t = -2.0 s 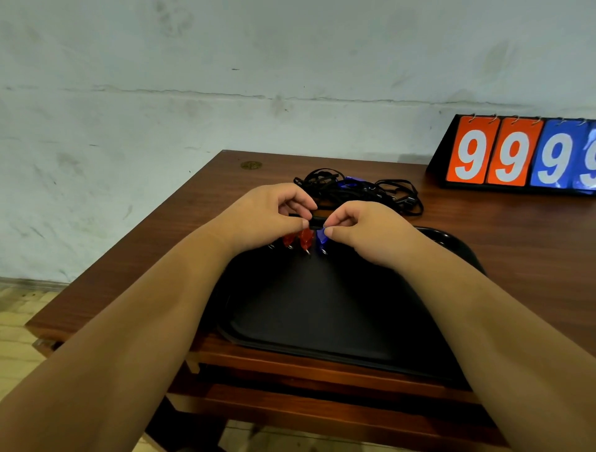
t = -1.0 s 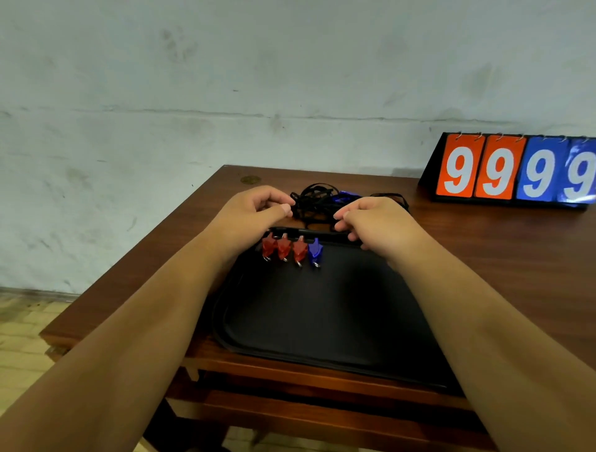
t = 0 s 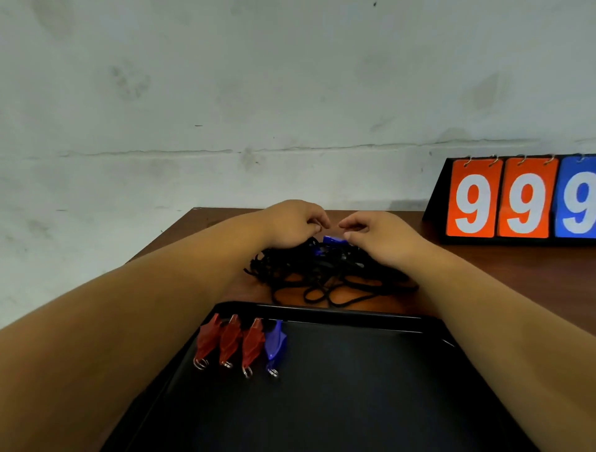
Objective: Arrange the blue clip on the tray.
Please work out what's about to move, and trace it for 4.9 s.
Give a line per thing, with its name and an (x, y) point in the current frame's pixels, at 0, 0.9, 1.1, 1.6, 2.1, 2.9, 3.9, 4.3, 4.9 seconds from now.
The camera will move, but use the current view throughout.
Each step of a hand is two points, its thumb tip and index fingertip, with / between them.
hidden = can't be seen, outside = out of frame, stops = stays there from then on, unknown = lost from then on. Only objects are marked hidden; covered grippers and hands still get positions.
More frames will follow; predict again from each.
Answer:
blue whistle clip: hidden hidden hidden (305, 241) (315, 233) (324, 208) (286, 303) (294, 336) (296, 348)
blue whistle clip: (334, 242) (343, 238) (343, 236) (345, 225) (343, 217) (351, 211) (321, 297) (320, 324) (325, 340)
left hand: (316, 225)/(328, 227) (312, 255)/(323, 243) (306, 260)/(324, 248) (298, 243)/(312, 220) (299, 227)/(307, 218) (311, 207)/(313, 199) (284, 290)/(296, 272) (296, 317)/(300, 303) (299, 328)/(305, 319)
right hand: (345, 234)/(337, 226) (351, 243)/(346, 232) (352, 243)/(346, 230) (341, 233)/(346, 222) (335, 227)/(331, 220) (326, 215)/(327, 214) (320, 313)/(314, 298) (312, 340)/(318, 319) (322, 323)/(306, 314)

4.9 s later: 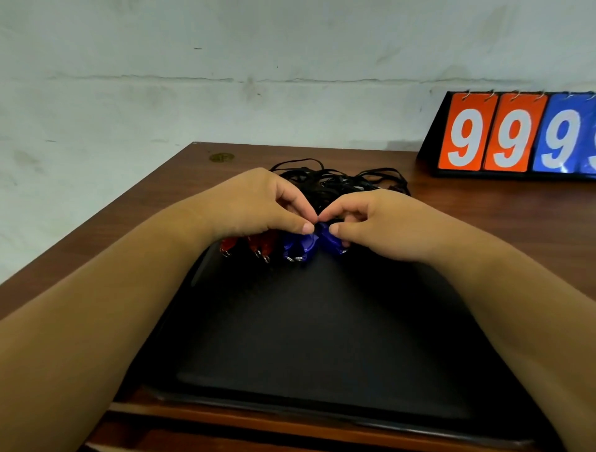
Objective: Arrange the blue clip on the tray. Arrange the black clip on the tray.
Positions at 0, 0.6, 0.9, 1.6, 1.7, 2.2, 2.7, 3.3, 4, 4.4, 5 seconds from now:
black whistle clip: hidden hidden hidden hidden hidden hidden hidden hidden (347, 184) (345, 155) (335, 145)
black whistle clip: hidden hidden hidden hidden hidden hidden hidden hidden (390, 181) (394, 162) (385, 159)
left hand: (311, 227)/(315, 220) (264, 208)/(277, 195) (256, 228)/(263, 211) (269, 214)/(281, 204) (274, 214)/(285, 205) (281, 200)/(288, 202) (312, 174)/(319, 176) (353, 161)/(363, 168) (338, 185)/(353, 178) (344, 160)/(349, 154) (333, 141)/(337, 144)
right hand: (330, 223)/(316, 217) (326, 226)/(325, 226) (319, 230)/(321, 227) (318, 230)/(311, 220) (317, 230)/(310, 222) (331, 207)/(321, 212) (384, 159)/(374, 165) (409, 173)/(385, 161) (395, 180)/(387, 168) (397, 164)/(392, 147) (387, 156)/(379, 136)

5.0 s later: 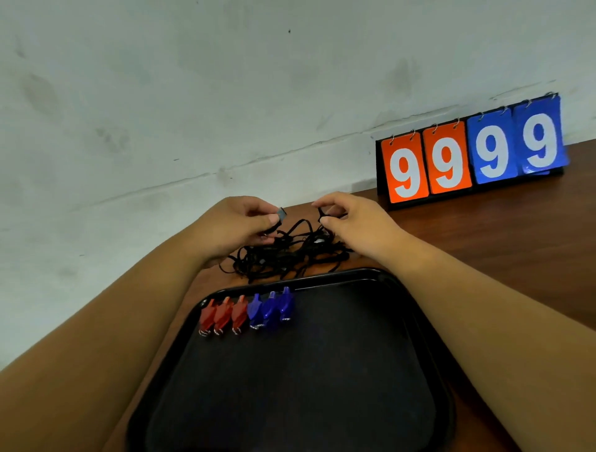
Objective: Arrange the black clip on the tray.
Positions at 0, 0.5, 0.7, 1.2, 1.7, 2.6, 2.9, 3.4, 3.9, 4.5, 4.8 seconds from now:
black whistle clip: (275, 222) (258, 264) (277, 283) (301, 296) (302, 298) (300, 302) stops
black whistle clip: (325, 217) (301, 261) (312, 296) (317, 302) (316, 299) (314, 303) (314, 300) stops
black whistle clip: hidden hidden hidden hidden hidden hidden hidden hidden (324, 236) (337, 238) (334, 231)
left hand: (273, 219)/(279, 218) (261, 260)/(262, 243) (277, 272)/(281, 260) (299, 282)/(302, 273) (294, 281)/(299, 275) (282, 287)/(290, 279) (283, 277)/(292, 273) (294, 233)/(306, 234) (319, 241)/(315, 235) (325, 240)/(328, 238) (322, 237)/(317, 241)
right hand: (323, 216)/(314, 202) (296, 253)/(294, 241) (304, 283)/(301, 274) (312, 290)/(314, 285) (317, 286)/(310, 274) (316, 286)/(301, 277) (316, 280)/(304, 273) (357, 218)/(329, 216) (353, 228)/(338, 225) (344, 239)/(336, 228) (341, 238)/(344, 229)

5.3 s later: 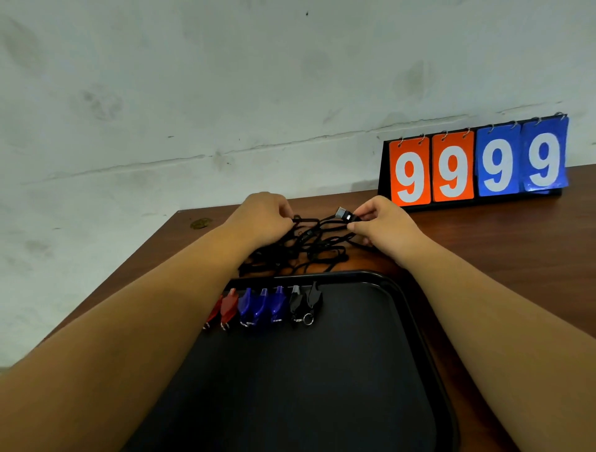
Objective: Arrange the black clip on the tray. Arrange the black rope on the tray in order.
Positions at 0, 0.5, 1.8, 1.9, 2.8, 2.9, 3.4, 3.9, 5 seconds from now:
black whistle clip: (347, 216) (333, 216) (333, 225) (331, 245) (331, 300) stops
left hand: (284, 217)/(291, 220) (273, 253)/(291, 252) (200, 275)/(206, 267) (197, 284)/(205, 275) (171, 313)/(185, 310) (170, 315)/(185, 313) (181, 320)/(192, 320) (170, 319)/(186, 320) (227, 246)/(241, 241)
right hand: (349, 223)/(355, 213) (339, 216)/(335, 209) (333, 229)/(334, 218) (331, 251)/(331, 228) (330, 289)/(330, 288) (331, 288)/(332, 291) (333, 282)/(337, 298) (354, 284)/(340, 279) (343, 234)/(324, 237)

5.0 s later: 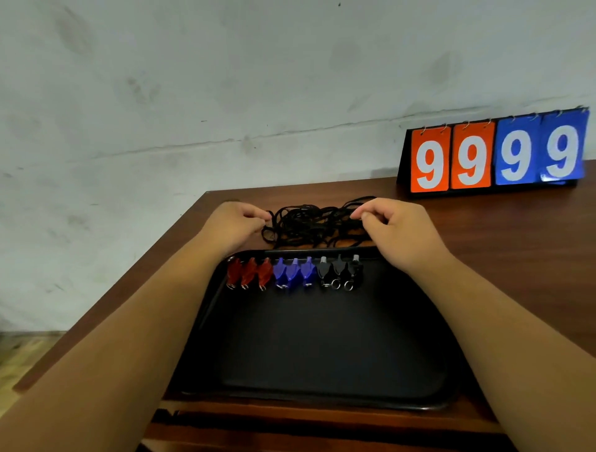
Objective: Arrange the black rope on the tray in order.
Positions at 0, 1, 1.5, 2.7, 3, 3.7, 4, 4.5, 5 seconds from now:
black lanyard rope: hidden (360, 198) (368, 200) (382, 204) (403, 187) (383, 175) (380, 137) (335, 80) (267, 122)
left hand: (261, 221)/(274, 217) (354, 190)/(367, 188) (345, 215)/(353, 202) (320, 218)/(335, 208) (401, 217)/(394, 187) (364, 147)/(369, 146) (343, 95)/(353, 86) outside (128, 103)/(129, 88)
right hand: (368, 212)/(351, 214) (357, 211)/(354, 212) (383, 196)/(370, 200) (423, 200)/(424, 206) (419, 207)/(415, 213) (386, 214)/(385, 204) (360, 163)/(368, 132) (343, 122)/(335, 132) (378, 158)/(370, 168)

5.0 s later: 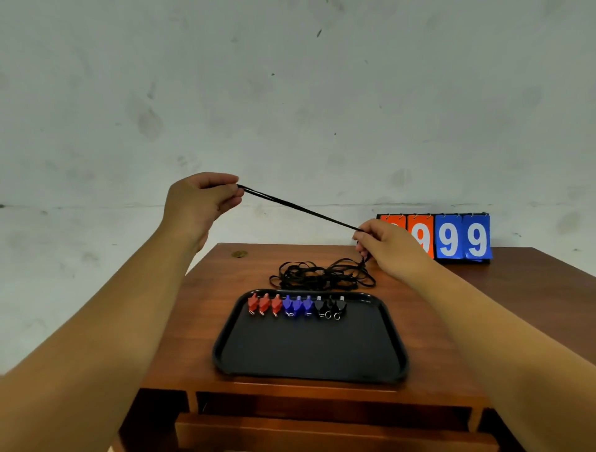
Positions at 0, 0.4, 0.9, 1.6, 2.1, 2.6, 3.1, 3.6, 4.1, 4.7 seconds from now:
black lanyard rope: (303, 209) (297, 230) (324, 275) (334, 279) (310, 294) (307, 332) (307, 335) (311, 334) stops
left hand: (233, 193)/(234, 185) (219, 217)/(222, 209) (273, 262)/(295, 258) (270, 256)/(281, 257) (228, 286)/(228, 281) (231, 314)/(232, 308) (232, 318)/(236, 308) (229, 313)/(235, 306) (224, 299)/(229, 295) (335, 300)/(349, 301)
right hand: (359, 233)/(355, 238) (368, 250)/(366, 254) (360, 245)/(353, 247) (390, 259)/(383, 263) (396, 290)/(386, 286) (391, 317)/(381, 317) (389, 319)/(385, 326) (393, 308)/(383, 317) (389, 302)/(384, 306) (391, 289)/(385, 291)

